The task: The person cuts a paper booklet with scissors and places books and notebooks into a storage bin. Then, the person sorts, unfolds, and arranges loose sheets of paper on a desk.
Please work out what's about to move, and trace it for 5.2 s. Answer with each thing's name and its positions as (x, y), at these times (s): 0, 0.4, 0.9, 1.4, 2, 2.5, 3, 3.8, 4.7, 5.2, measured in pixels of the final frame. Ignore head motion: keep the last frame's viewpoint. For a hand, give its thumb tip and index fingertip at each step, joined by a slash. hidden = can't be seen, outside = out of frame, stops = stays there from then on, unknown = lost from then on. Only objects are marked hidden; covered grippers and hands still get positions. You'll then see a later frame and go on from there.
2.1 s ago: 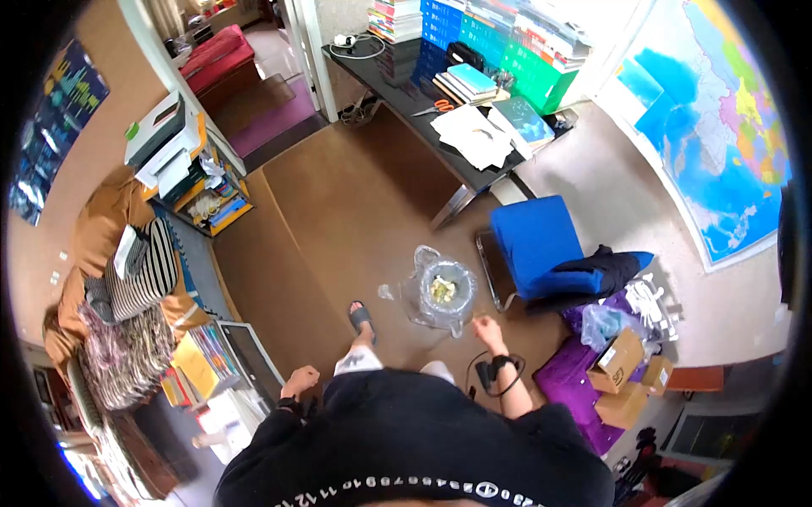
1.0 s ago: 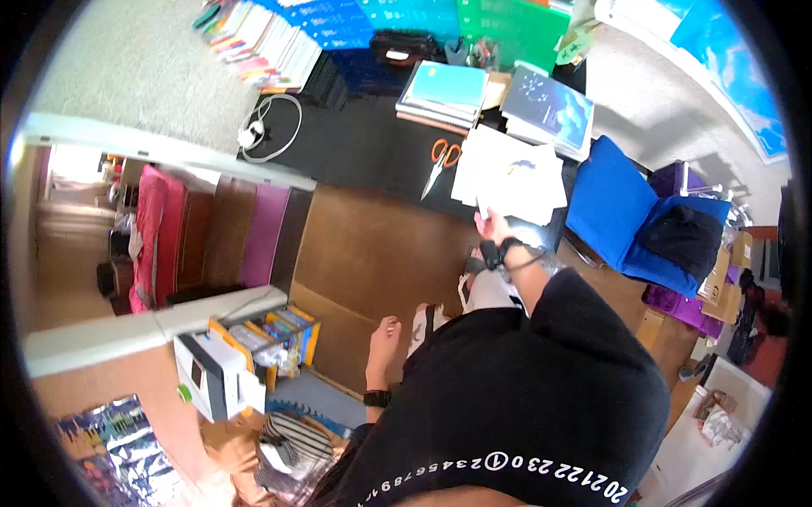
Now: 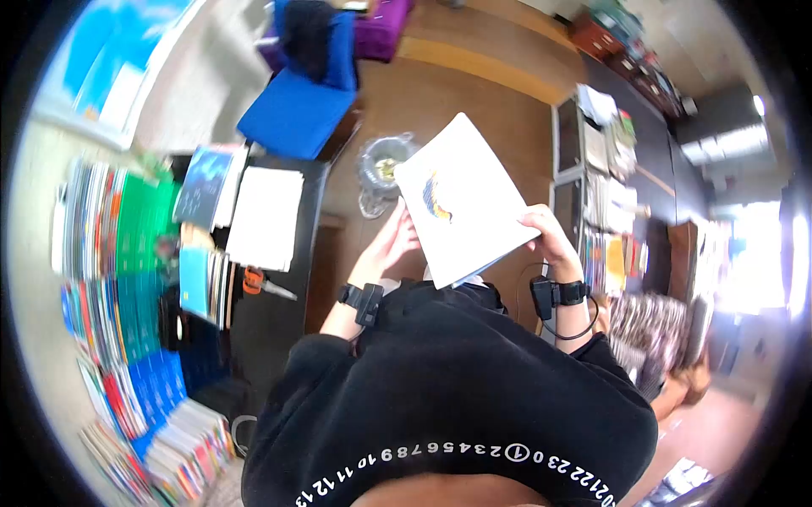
white booklet with bird illustration: (462, 200) (585, 230) (624, 195) (649, 134) (646, 111) (636, 112) (647, 107) (618, 137) (596, 151) (595, 152)
left hand: (402, 201)/(427, 208) (542, 206)/(544, 210) (598, 171)/(594, 173) (645, 124)/(642, 124) (641, 99)/(637, 100) (616, 103)/(616, 106) (620, 100)/(618, 101) (617, 129)/(613, 129) (591, 133)/(591, 132) (588, 132)/(588, 131)
right hand: (521, 215)/(513, 228) (609, 255)/(603, 266) (638, 229)/(633, 232) (652, 165)/(654, 166) (650, 136)/(646, 141) (650, 122)/(645, 123) (647, 117)/(649, 119) (614, 160)/(611, 165) (593, 162)/(595, 168) (594, 161)/(594, 168)

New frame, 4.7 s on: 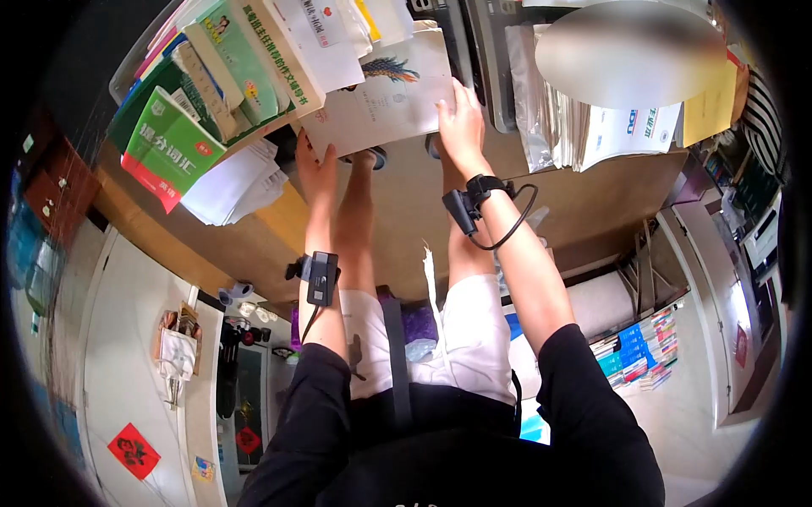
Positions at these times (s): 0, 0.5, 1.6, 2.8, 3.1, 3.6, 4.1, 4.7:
left hand: (332, 145)/(307, 127) (325, 145)/(303, 128) (324, 149)/(305, 133) (327, 146)/(303, 129) (351, 197)/(324, 186) (521, 297)/(518, 276) (531, 313)/(525, 310) (613, 370)/(615, 364)
right hand: (442, 102)/(454, 80) (441, 106)/(454, 83) (456, 113)/(453, 93) (453, 110)/(454, 88) (480, 160)/(480, 144) (599, 355)/(595, 350) (421, 376)/(418, 376) (508, 380)/(506, 376)

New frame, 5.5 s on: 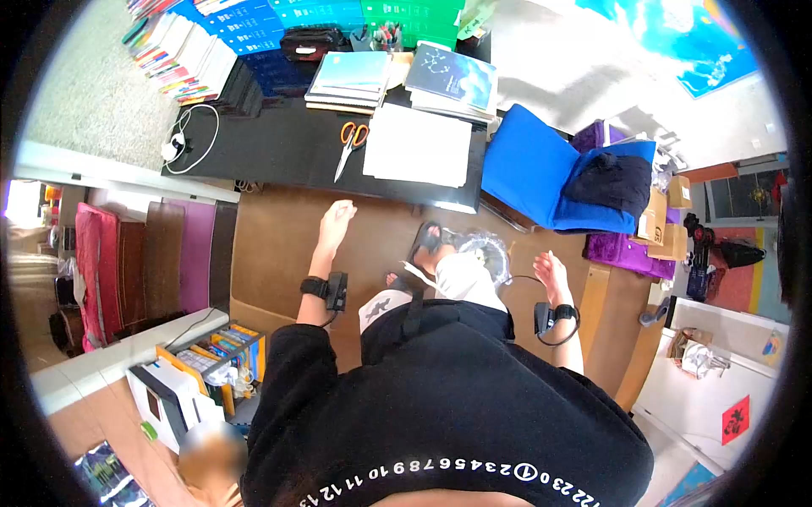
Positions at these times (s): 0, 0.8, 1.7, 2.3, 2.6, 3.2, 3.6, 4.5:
notebook stack with dark blue constellation cover: (452, 79) (453, 80) (454, 90) (471, 100) (475, 104) (480, 106) (485, 98) (435, 205)
left hand: (350, 207)/(351, 204) (407, 76)/(396, 77) (426, 83)/(413, 91) (446, 93)/(426, 95) (447, 80)/(430, 91) (462, 72)/(442, 80) (467, 68)/(454, 80) (405, 159)/(410, 154)
right hand: (550, 252)/(541, 254) (496, 106)/(502, 107) (487, 92)/(490, 101) (501, 98)/(500, 115) (511, 104)/(508, 117) (518, 104)/(511, 118) (523, 96)/(507, 106) (490, 234)/(485, 234)

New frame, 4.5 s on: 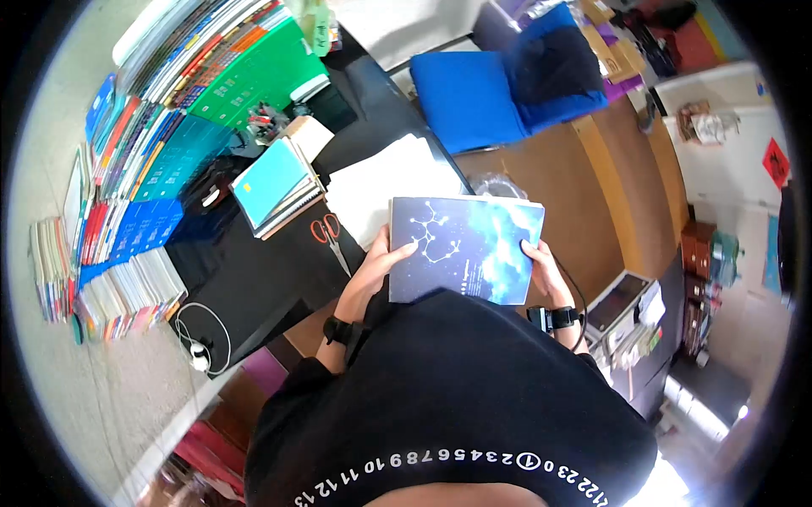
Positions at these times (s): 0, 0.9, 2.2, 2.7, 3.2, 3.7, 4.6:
notebook stack with dark blue constellation cover: (463, 250) (564, 354) (668, 332) (685, 336) (673, 332) (643, 329) (626, 333)
left hand: (416, 245)/(404, 223) (569, 334)/(573, 312) (678, 317)/(673, 311) (692, 322)/(686, 317) (676, 322)/(669, 317) (646, 316)/(642, 312) (633, 314)/(631, 313)
right hand: (523, 241)/(512, 232) (567, 381)/(567, 371) (656, 357)/(652, 352) (672, 355)/(668, 349) (659, 348)/(656, 342) (630, 338)/(627, 335) (618, 338)/(611, 337)

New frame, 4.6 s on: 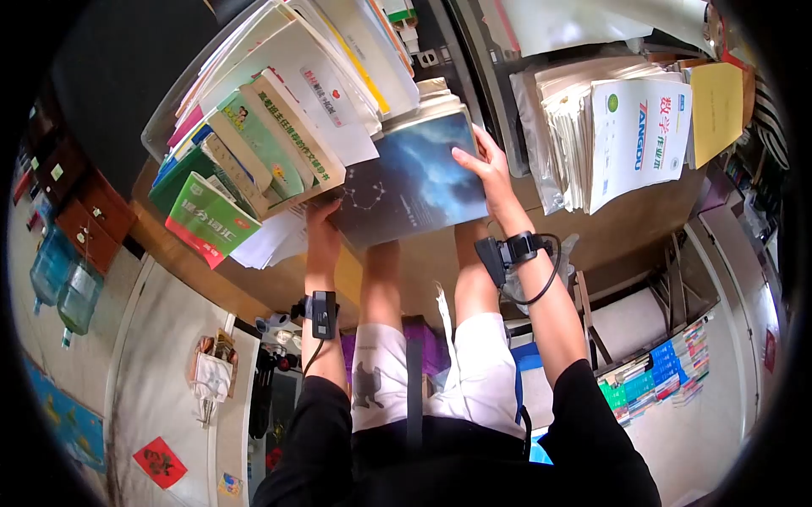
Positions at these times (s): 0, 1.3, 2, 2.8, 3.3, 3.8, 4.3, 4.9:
notebook stack with dark blue constellation cover: (406, 175) (400, 173) (397, 163) (398, 149) (396, 145) (402, 127) stops
left hand: (332, 200)/(330, 182) (324, 189)/(324, 177) (352, 221)/(333, 208) (357, 221)/(386, 199) (355, 230)/(385, 205) (358, 362)/(361, 341) (360, 393)/(360, 388) (485, 485)/(488, 470)
right hand: (454, 152)/(460, 124) (449, 147)/(458, 121) (508, 194)/(495, 190) (460, 204)/(449, 190) (455, 199)/(444, 194) (520, 364)/(524, 347) (555, 362)/(552, 360) (522, 408)/(520, 402)

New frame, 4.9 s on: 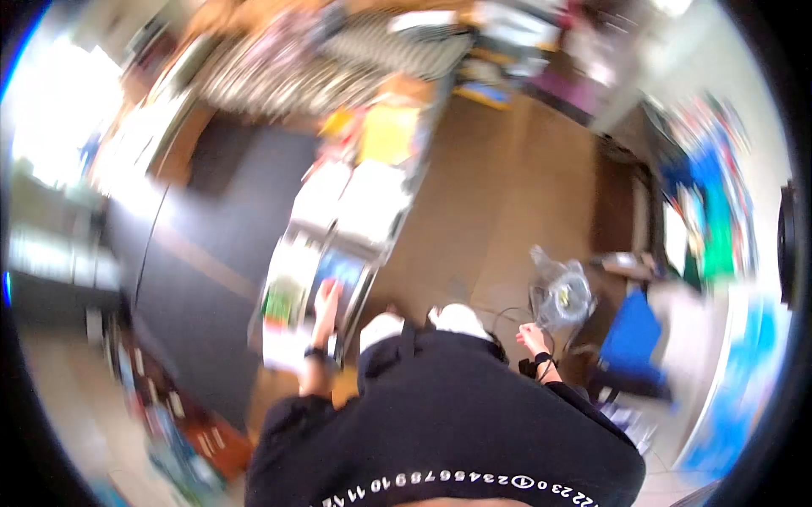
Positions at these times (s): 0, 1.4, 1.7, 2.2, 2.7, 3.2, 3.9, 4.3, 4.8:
notebook stack with turquoise cover: hidden (690, 209) (690, 209) (690, 209) (691, 210) (687, 212) (687, 199) (692, 189) (702, 173)
left hand: (339, 287)/(340, 284) (660, 166)/(658, 170) (687, 163)/(686, 169) (701, 173)/(697, 177) (689, 188)/(685, 187) (686, 198)/(678, 195) (688, 185)/(680, 183) (691, 173)/(685, 173) (704, 167)/(700, 170)
right hand: (520, 327)/(519, 328) (677, 220)/(670, 218) (694, 189)/(688, 186) (705, 210)/(700, 209) (698, 230)/(687, 233) (698, 229)/(688, 231) (697, 217)/(685, 219) (703, 210)/(692, 210) (708, 196)/(702, 195)

